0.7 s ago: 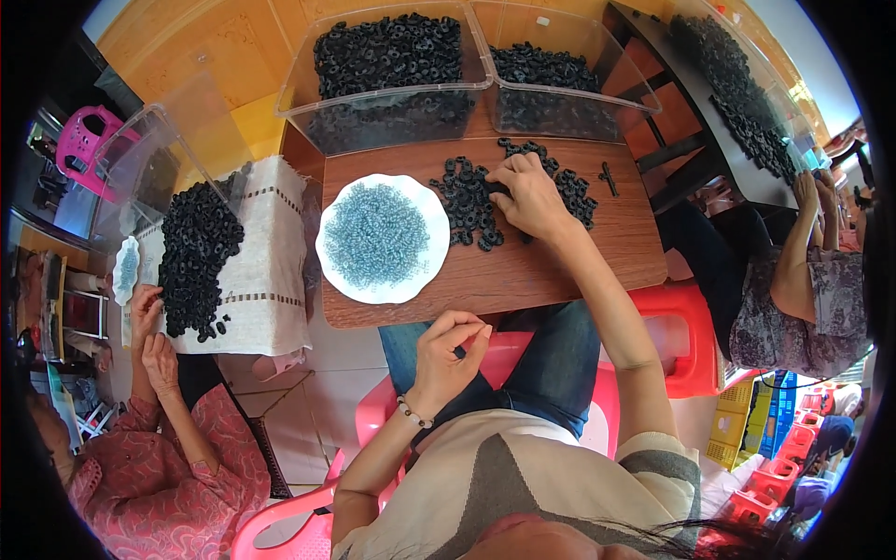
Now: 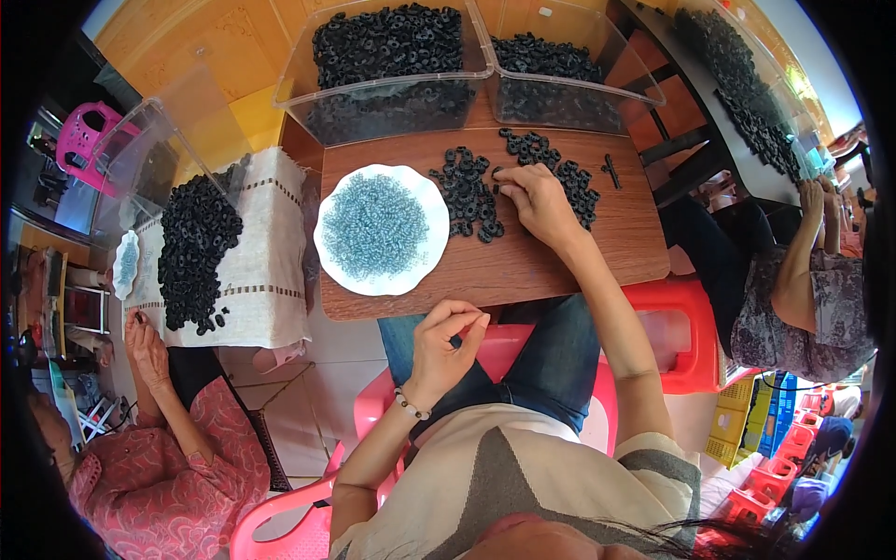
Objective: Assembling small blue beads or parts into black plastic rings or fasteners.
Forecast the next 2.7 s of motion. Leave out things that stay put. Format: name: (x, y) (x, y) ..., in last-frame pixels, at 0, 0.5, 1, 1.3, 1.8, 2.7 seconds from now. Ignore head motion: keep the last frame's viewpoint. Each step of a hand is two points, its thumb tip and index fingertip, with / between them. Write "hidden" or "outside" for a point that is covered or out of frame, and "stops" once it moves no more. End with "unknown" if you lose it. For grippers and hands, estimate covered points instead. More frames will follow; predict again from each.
black plastic ring: (496, 188) (484, 286) (460, 302) (460, 309) (460, 316) (484, 333)
small blue bead: hidden hidden hidden hidden (467, 302) (486, 330)
left hand: (484, 319)/(482, 315) (483, 297)/(479, 267) (459, 308)/(465, 291) (463, 316)/(465, 298) (471, 328)/(463, 297) (488, 344)/(491, 318)
right hand: (508, 189)/(500, 176) (494, 280)/(482, 255) (456, 258)/(447, 244) (443, 268)/(432, 260) (470, 299)/(466, 292) (492, 313)/(486, 298)

